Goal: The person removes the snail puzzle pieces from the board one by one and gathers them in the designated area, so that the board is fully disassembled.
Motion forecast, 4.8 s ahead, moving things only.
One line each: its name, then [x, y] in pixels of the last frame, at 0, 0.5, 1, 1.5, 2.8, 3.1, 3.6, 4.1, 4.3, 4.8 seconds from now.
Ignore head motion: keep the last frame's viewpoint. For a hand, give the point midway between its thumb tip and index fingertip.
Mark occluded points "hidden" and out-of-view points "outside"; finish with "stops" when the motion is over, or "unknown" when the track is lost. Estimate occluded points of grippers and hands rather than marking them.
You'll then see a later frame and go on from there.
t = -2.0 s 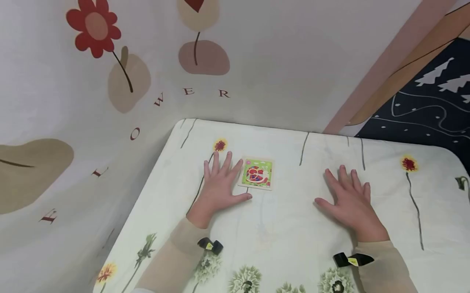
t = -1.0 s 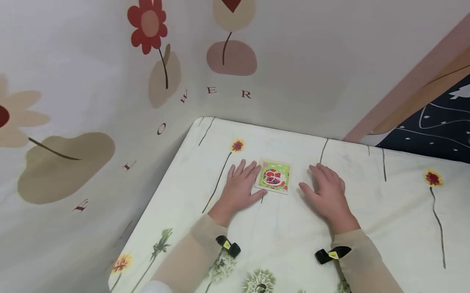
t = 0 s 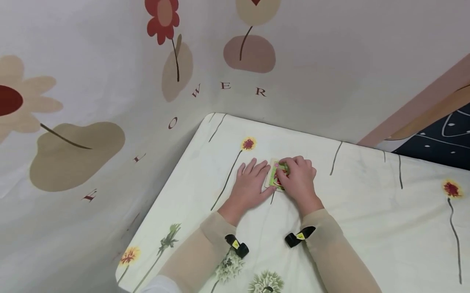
puzzle corner piece with pink flower: [277, 165] [277, 165] [277, 165] [279, 164] [314, 173] stops
right hand: [273, 166] [273, 166] [273, 166] [273, 166] [311, 173] stops

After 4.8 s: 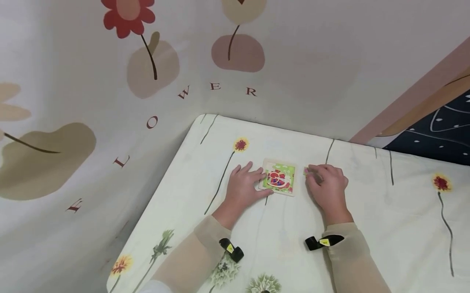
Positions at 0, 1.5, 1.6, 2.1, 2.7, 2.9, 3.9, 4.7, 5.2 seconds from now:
green puzzle edge piece: [281, 168] [280, 167] [280, 167] [280, 167] [279, 166] [280, 166] [303, 168] [319, 172] [319, 173]
right hand: [304, 171] [274, 169] [274, 170] [274, 169] [273, 168] [275, 168] [301, 171] [319, 175] [320, 175]

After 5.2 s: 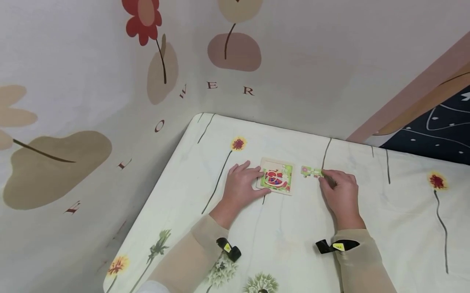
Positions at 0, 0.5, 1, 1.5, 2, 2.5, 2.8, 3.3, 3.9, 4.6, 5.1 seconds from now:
green puzzle corner piece: [287, 169] [287, 169] [287, 169] [287, 169] [287, 169] [289, 168] [289, 168] [289, 168] [288, 167] [296, 167] [323, 172]
right hand: [317, 174] [317, 175] [317, 173] [295, 167] [282, 168] [283, 169] [282, 169] [283, 169] [279, 167] [290, 168] [318, 173]

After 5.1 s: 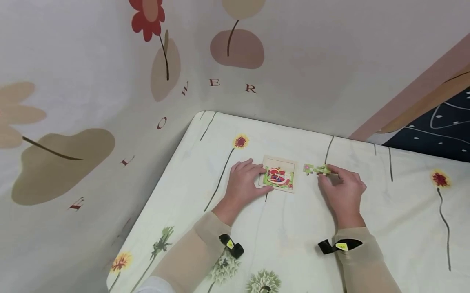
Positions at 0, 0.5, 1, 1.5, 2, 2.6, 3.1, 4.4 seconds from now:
green puzzle corner piece: [325, 170] [336, 173] stops
right hand: [320, 171] [332, 174] [332, 173] [332, 176] [335, 171] [310, 171] [275, 170] [265, 171]

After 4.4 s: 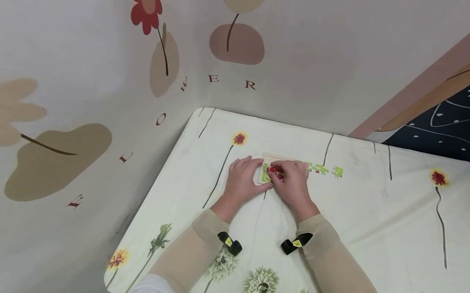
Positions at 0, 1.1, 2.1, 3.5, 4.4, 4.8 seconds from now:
green and red puzzle edge piece: [269, 169] [290, 171] [306, 176] hidden hidden hidden
right hand: [264, 169] [286, 173] [303, 180] [278, 176] [271, 169] [271, 169]

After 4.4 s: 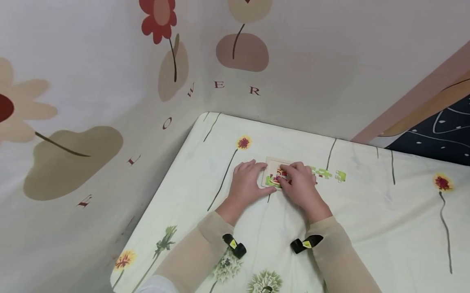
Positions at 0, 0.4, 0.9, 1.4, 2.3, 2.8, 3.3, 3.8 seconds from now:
red snail-shell puzzle piece: [281, 173] [281, 173] [282, 173] [283, 172] [301, 174] [321, 179] stops
right hand: [274, 172] [274, 173] [274, 172] [275, 173] [296, 174] [320, 180] stops

